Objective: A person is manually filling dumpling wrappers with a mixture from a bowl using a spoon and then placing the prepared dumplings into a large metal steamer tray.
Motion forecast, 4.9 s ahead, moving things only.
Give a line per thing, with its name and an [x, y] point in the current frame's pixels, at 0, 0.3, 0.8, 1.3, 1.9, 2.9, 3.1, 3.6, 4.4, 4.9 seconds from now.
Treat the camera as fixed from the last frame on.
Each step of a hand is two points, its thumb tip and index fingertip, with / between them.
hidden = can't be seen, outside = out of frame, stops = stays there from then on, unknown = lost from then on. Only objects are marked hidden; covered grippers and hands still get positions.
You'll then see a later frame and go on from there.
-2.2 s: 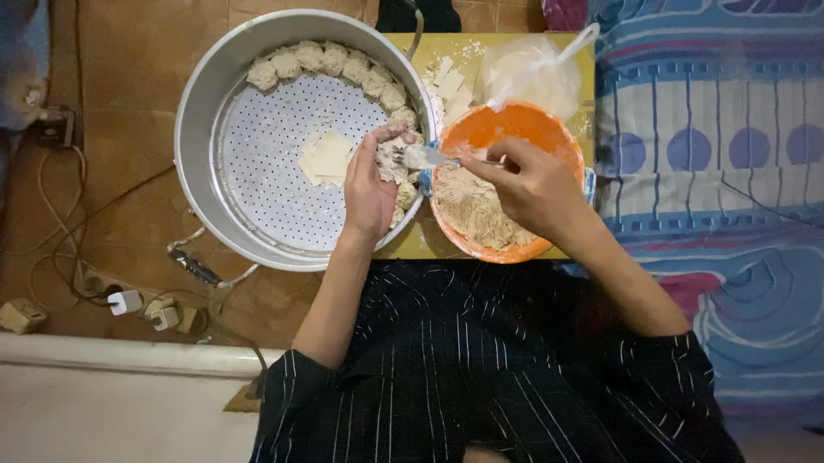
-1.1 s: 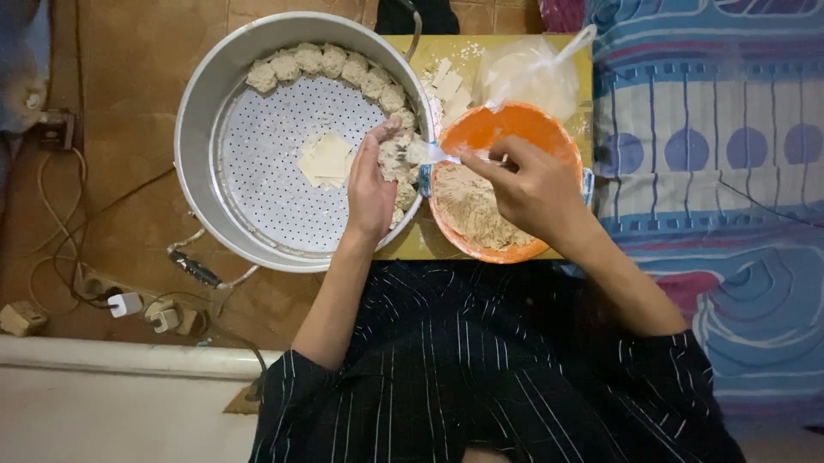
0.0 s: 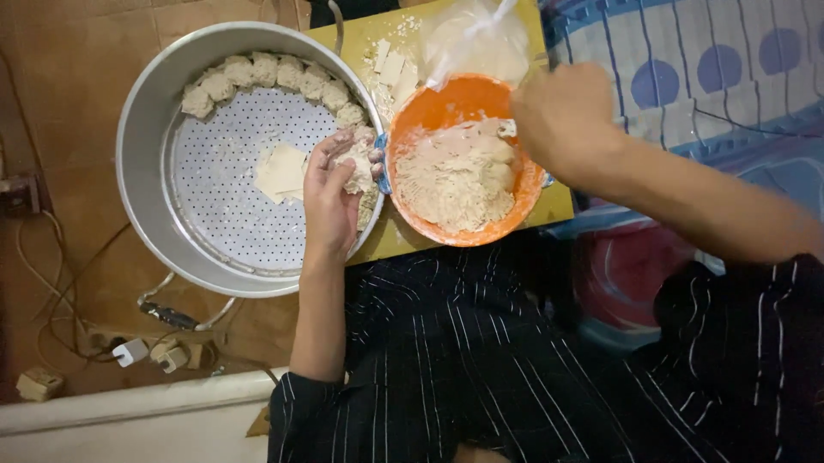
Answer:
metal fork: [510, 129] [503, 128] [493, 126] [489, 123] [424, 125] [397, 153] stops
dumpling with pale filling: [358, 170] [360, 167] [361, 167] [363, 166] [362, 168] [339, 157] [336, 158] [335, 155] [337, 166] [338, 164]
left hand: [352, 162]/[348, 133] [360, 161]/[357, 136] [364, 160]/[363, 139] [363, 159]/[364, 137] [332, 152]/[351, 134] [340, 155]/[327, 124] [339, 155]/[324, 124] [328, 154]/[310, 120] [293, 155]/[313, 121] [294, 156]/[321, 123]
right hand: [550, 104]/[551, 143] [526, 96]/[524, 125] [503, 115]/[522, 116] [509, 101]/[523, 114] [463, 135]/[448, 122] [457, 150]/[423, 151] [459, 152]/[421, 151] [449, 155]/[421, 151] [449, 153]/[412, 150] [452, 155]/[420, 155]

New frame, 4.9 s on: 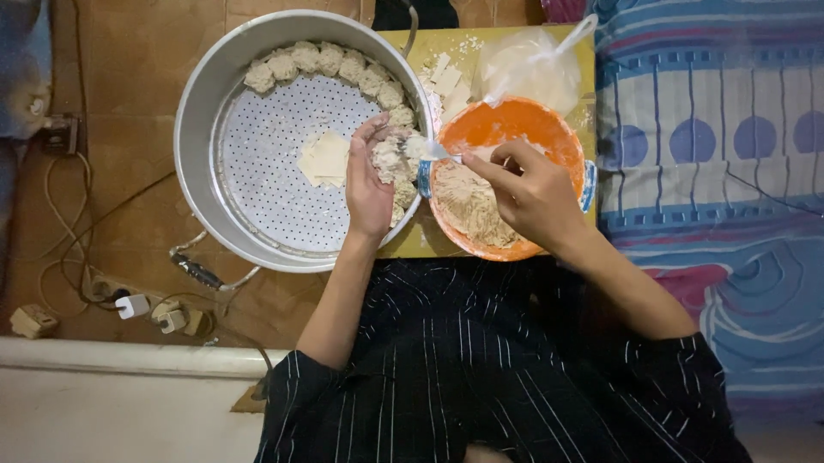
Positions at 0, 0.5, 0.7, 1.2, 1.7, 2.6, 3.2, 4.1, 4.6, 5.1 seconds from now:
metal fork: [445, 154] [441, 160] [448, 148] [457, 140] [447, 148] [447, 142] [439, 153] [490, 161] [487, 152] [495, 153]
dumpling with pale filling: [389, 157] [386, 155] [386, 154] [387, 149] [387, 154] [383, 149] [380, 152] [409, 167] stops
left hand: [351, 141]/[381, 116] [346, 142]/[377, 116] [346, 141]/[374, 113] [347, 139]/[373, 113] [355, 138]/[372, 116] [344, 141]/[363, 109] [353, 141]/[361, 109] [403, 152]/[408, 132] stops
right hand: [499, 168]/[470, 162] [495, 170]/[466, 167] [504, 163]/[474, 154] [509, 156]/[480, 147] [500, 157]/[470, 152] [492, 164]/[468, 151] [495, 164]/[464, 157] [534, 145]/[532, 160] [505, 138]/[531, 153] [509, 145]/[541, 159]

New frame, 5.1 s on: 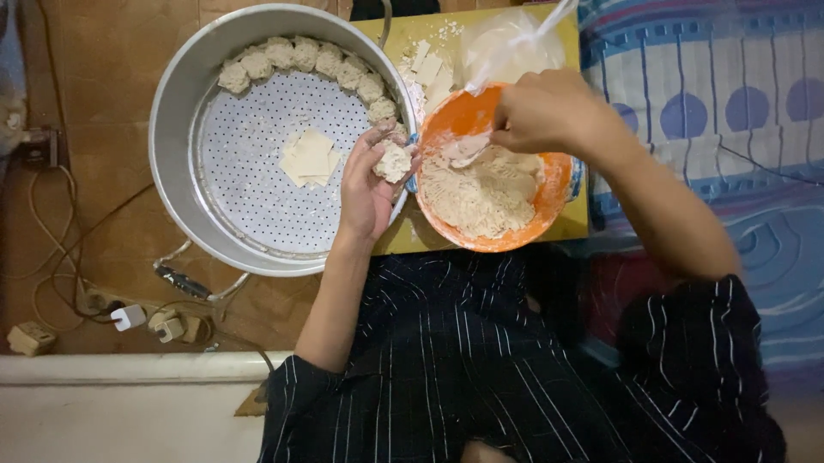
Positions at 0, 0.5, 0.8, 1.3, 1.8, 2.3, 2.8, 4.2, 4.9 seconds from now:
metal fork: [482, 141] [471, 141] [477, 148] [498, 131] [489, 137] [481, 136] [439, 147] [451, 138] [439, 146]
dumpling with pale filling: [393, 161] [395, 161] [394, 160] [392, 160] [394, 159] [395, 160] [395, 154] [377, 150] [378, 151]
left hand: [382, 147]/[388, 128] [387, 148]/[392, 129] [384, 149]/[391, 124] [381, 146]/[389, 122] [384, 146]/[391, 119] [382, 146]/[391, 120] [370, 142]/[385, 111] [380, 154]/[359, 110] [355, 145]/[354, 109]
right hand: [496, 132]/[529, 145] [478, 138]/[484, 144] [491, 147]/[488, 146] [510, 129]/[516, 125] [508, 123]/[534, 142] [495, 134]/[497, 127] [481, 153]/[453, 147] [501, 135]/[478, 139] [484, 147]/[463, 145]

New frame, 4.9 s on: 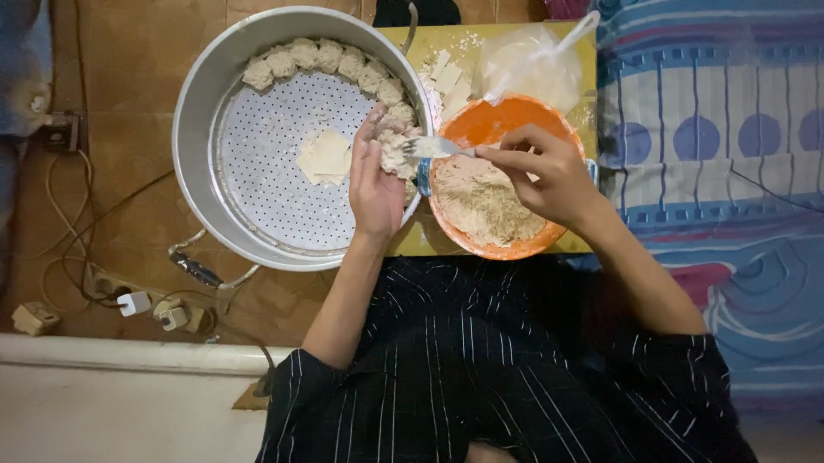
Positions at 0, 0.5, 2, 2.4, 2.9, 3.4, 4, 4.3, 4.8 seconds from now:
metal fork: [456, 150] [512, 139] [505, 141] [507, 154] [499, 147] [505, 147] [509, 148] [518, 124] [452, 151]
dumpling with pale filling: [395, 152] [398, 153] [409, 158] [410, 158] [411, 159] [413, 159] [412, 159] [411, 157] [410, 147]
left hand: [374, 145]/[375, 110] [404, 151]/[386, 113] [415, 152]/[414, 123] [416, 150]/[416, 124] [417, 148]/[416, 122] [405, 144]/[413, 118] [395, 142]/[407, 116] [389, 142]/[405, 115] [400, 147]/[399, 109]
right hand: [500, 154]/[480, 151] [546, 145]/[533, 142] [519, 139]/[528, 137] [538, 135]/[557, 142] [507, 140]/[511, 134] [511, 144]/[516, 137] [516, 150]/[522, 144] [538, 127]/[540, 121] [487, 160]/[472, 152]

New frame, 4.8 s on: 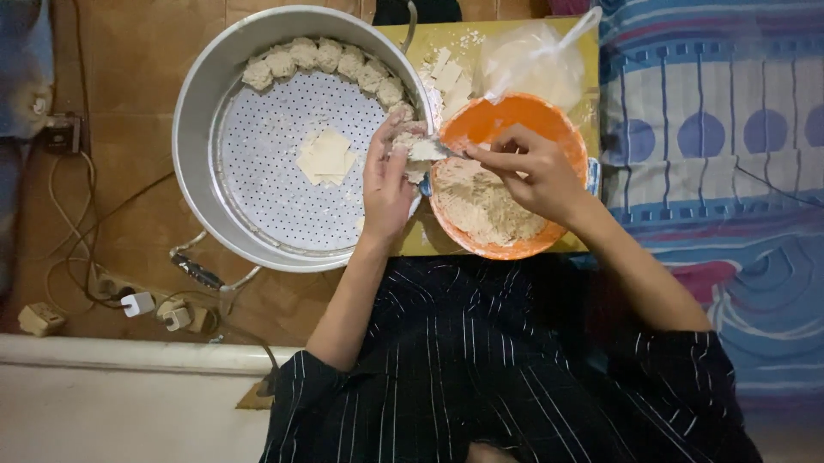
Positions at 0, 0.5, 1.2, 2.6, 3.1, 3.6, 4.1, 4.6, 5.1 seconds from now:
metal fork: [451, 152] [449, 157] [455, 152] [479, 133] [467, 143] [486, 137] [472, 148] [470, 150] [465, 151]
dumpling with pale filling: [408, 148] [400, 152] [394, 148] [412, 135] [401, 132] [415, 132] [407, 135] [405, 134] [400, 127]
left hand: [399, 148]/[397, 109] [397, 150]/[387, 112] [385, 150]/[358, 109] [391, 113]/[416, 105] [379, 109]/[398, 102] [394, 124]/[416, 93] [381, 111]/[408, 112] [382, 108]/[407, 109] [373, 109]/[380, 78]
right hand: [487, 160]/[472, 153] [501, 156]/[475, 152] [506, 155]/[477, 156] [541, 142]/[500, 137] [529, 160]/[486, 147] [547, 152]/[504, 141] [529, 158]/[487, 155] [521, 166]/[482, 159] [528, 164]/[485, 152]

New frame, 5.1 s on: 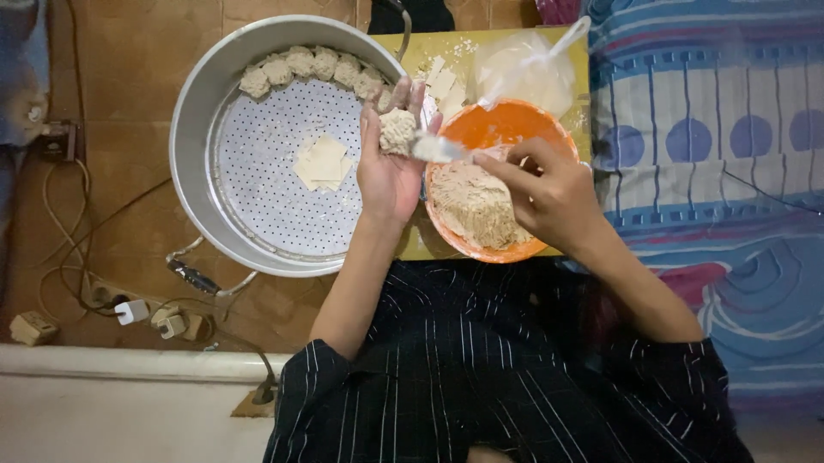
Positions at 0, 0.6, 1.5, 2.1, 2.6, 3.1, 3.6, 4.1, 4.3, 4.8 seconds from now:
metal fork: [461, 154] [475, 138] [472, 142] [461, 150] [463, 145] [474, 130] [435, 139] [420, 149] [420, 144] [427, 145]
dumpling with pale filling: [397, 131] [405, 133] [406, 125] [401, 133] [395, 124] [410, 123] [377, 133] [361, 140] [360, 141] [368, 145]
left hand: [370, 114]/[376, 84] [383, 117]/[399, 105] [389, 114]/[411, 87] [381, 115]/[396, 95] [373, 113]/[369, 74] [384, 125]/[398, 102] [342, 115]/[375, 94] [333, 119]/[364, 106] [330, 122]/[361, 110] [331, 123]/[368, 109]
right hand: [522, 167]/[480, 155] [530, 155]/[495, 145] [528, 147]/[488, 148] [514, 163]/[476, 154] [515, 157]/[478, 148] [528, 138]/[491, 132] [493, 143]/[452, 143] [474, 154]/[439, 157] [478, 153]/[438, 150] [487, 148]/[445, 149]

